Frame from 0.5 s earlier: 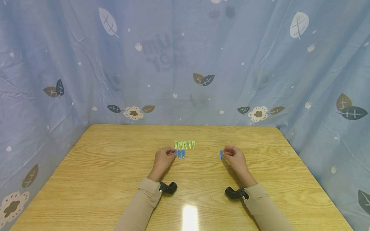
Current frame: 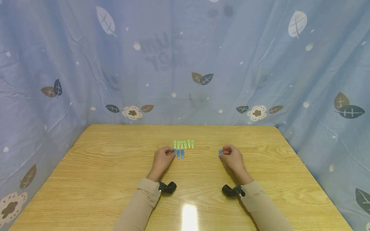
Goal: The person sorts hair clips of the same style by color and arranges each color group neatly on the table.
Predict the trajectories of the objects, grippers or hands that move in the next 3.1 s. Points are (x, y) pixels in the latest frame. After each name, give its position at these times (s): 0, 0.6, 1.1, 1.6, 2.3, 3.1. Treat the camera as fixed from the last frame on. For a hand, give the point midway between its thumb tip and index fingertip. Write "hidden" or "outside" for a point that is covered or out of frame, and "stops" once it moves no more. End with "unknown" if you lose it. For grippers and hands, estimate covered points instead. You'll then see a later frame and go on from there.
blue hair clip: (220, 153) (219, 152) (218, 152) (215, 152) (203, 154) (186, 153)
right hand: (223, 152) (222, 153) (220, 151) (217, 152) (203, 153) (187, 152)

